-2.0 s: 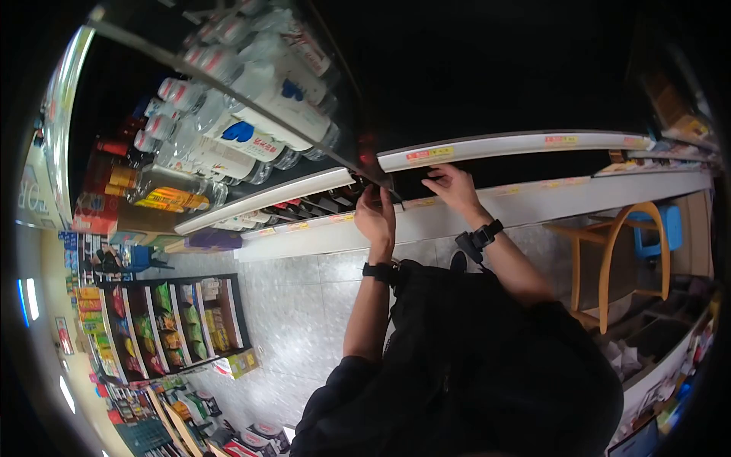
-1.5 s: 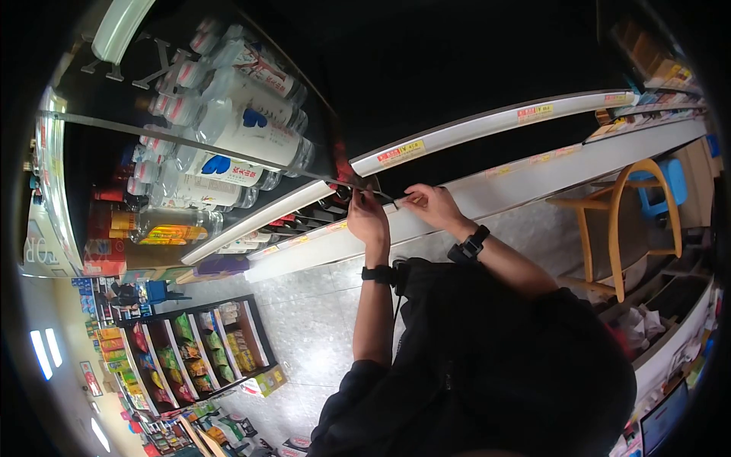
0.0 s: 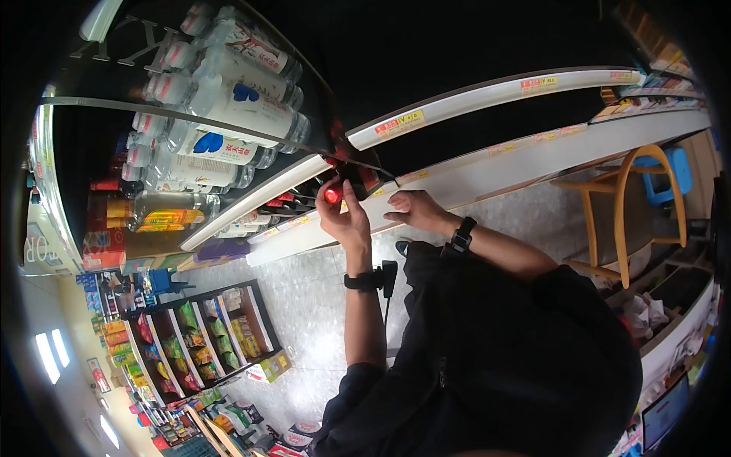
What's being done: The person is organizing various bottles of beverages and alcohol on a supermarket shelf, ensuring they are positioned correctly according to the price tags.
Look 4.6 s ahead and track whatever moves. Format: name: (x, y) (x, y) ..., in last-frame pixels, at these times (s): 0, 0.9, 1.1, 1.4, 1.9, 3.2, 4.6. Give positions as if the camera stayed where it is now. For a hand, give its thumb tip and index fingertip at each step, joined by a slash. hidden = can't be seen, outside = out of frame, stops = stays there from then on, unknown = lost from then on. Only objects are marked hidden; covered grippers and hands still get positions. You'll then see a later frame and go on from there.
dark bottle with red cap: (345, 189) (406, 194) (404, 171) (398, 148) (400, 137) hidden hidden
left hand: (347, 181)/(333, 178) (414, 195)/(397, 187) (417, 169)/(401, 157) (410, 138)/(394, 131) (411, 123)/(399, 125) (410, 129)/(396, 127) (350, 152)/(348, 168)
right hand: (385, 216)/(392, 202) (420, 193)/(424, 149) (419, 174)/(424, 129) (412, 162)/(417, 126) (406, 157)/(417, 128) (394, 146)/(390, 137) (418, 173)/(421, 161)

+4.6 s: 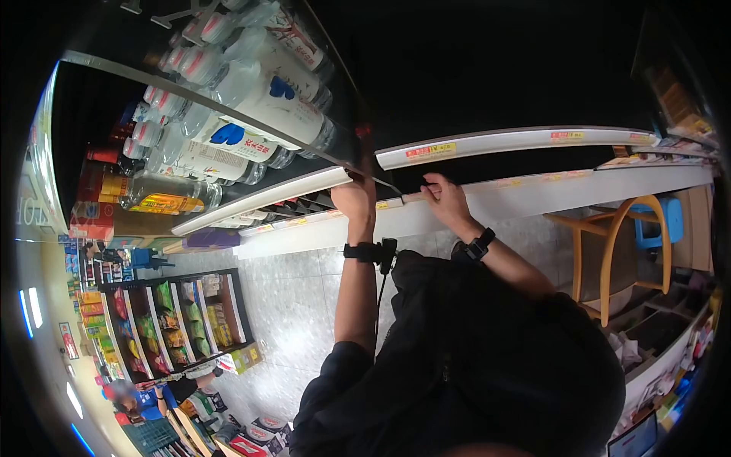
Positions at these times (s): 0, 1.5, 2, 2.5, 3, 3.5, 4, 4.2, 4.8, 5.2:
dark bottle with red cap: hidden (436, 202) (443, 158) (438, 163) (451, 164) hidden hidden hidden hidden hidden
left hand: (361, 153)/(355, 168) (446, 213)/(434, 196) (453, 159)/(441, 147) (451, 161)/(426, 156) (463, 160)/(447, 155) (446, 185)/(438, 180) (403, 200)/(402, 202) (390, 204)/(388, 204) (398, 208)/(391, 197) (404, 206)/(388, 190)
right hand: (423, 185)/(428, 173) (435, 218)/(439, 175) (439, 166)/(447, 144) (432, 168)/(439, 150) (443, 158)/(442, 145) (452, 145)/(451, 142) (447, 150)/(447, 145) (459, 169)/(464, 159) (386, 186)/(388, 167) (383, 183)/(391, 171)

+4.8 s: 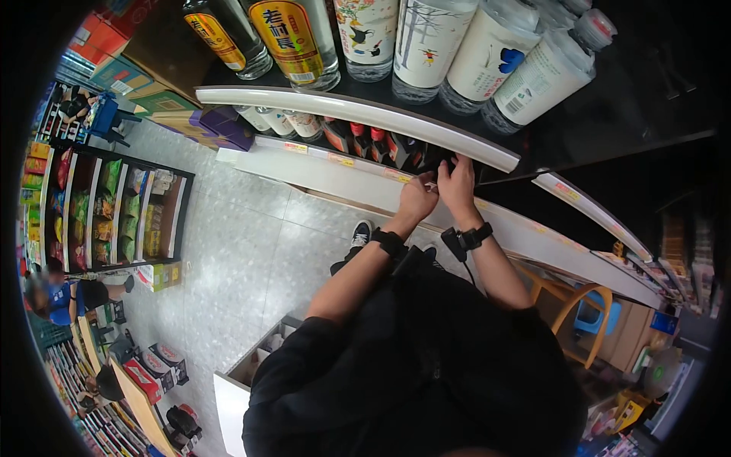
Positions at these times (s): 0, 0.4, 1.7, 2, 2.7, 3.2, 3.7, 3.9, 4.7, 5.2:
dark bottle with red cap: (445, 160) (442, 156) (493, 164) (482, 163) hidden hidden hidden hidden hidden hidden
dark bottle with red label and red cap: hidden hidden hidden hidden (426, 156) (424, 154) (442, 170) (463, 191) (525, 174) (514, 169)
left hand: (436, 184)/(429, 170) (443, 185)/(429, 162) (489, 225)/(483, 166) (472, 217)/(458, 176) (437, 197)/(422, 181) (435, 188)/(418, 170) (420, 178)/(412, 172) (420, 177)/(421, 179) (482, 194)/(477, 182) (447, 189)/(447, 185)
right hand: (442, 158)/(454, 143) (436, 154)/(447, 147) (485, 158)/(497, 154) (478, 158)/(488, 152) (468, 202)/(479, 189) (423, 134)/(436, 127) (445, 175)/(458, 165) (472, 196)/(485, 184) (513, 165)/(522, 159) (503, 159)/(508, 158)

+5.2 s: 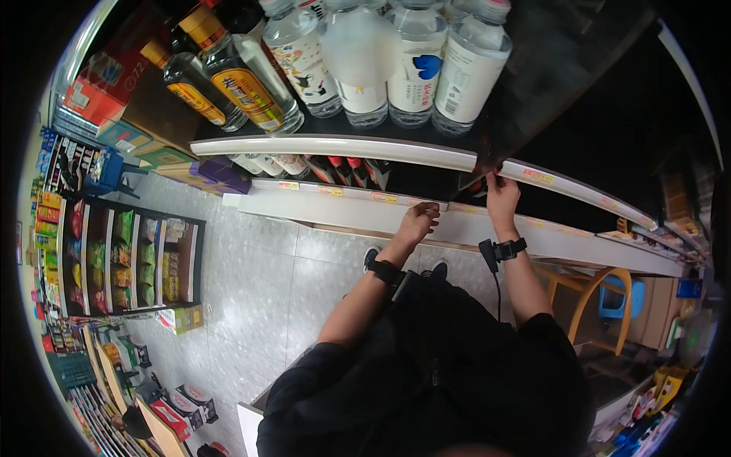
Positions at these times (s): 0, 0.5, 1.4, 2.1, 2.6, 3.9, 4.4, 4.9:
flat dark liquor bottle with maroon cap: (378, 174) (378, 174) (389, 180) (408, 189) (447, 211) (514, 186) (510, 187) (502, 182)
left hand: (436, 206)/(437, 202) (417, 206)/(420, 203) (396, 202)/(400, 201) (386, 189)/(391, 193) (398, 186)/(413, 206) (479, 197)/(470, 198) (467, 197)/(460, 200) (442, 198)/(438, 199)
right hand: (484, 168)/(490, 165) (476, 191)/(488, 180) (385, 162)/(397, 153) (407, 193)/(416, 174) (442, 222)/(456, 198) (512, 180)/(519, 180) (513, 180)/(519, 176) (505, 167)/(513, 166)

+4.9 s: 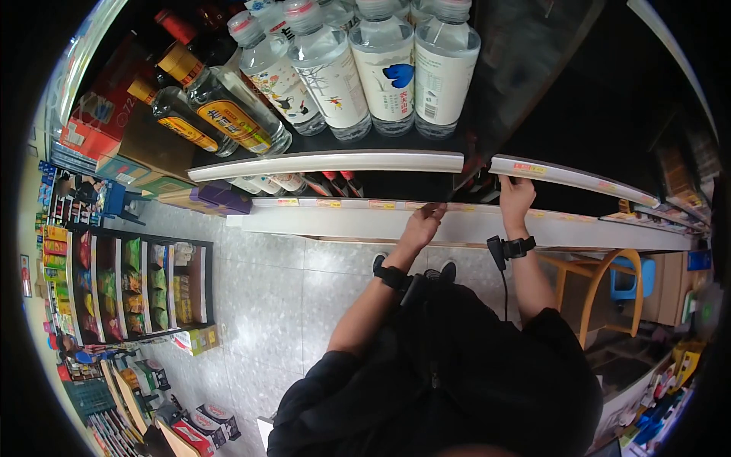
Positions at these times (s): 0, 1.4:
small dark liquor bottle with red cap: (353, 183) (366, 190)
left hand: (441, 202)/(437, 203) (377, 204)/(372, 199)
right hand: (501, 166)/(509, 163) (364, 192)/(370, 170)

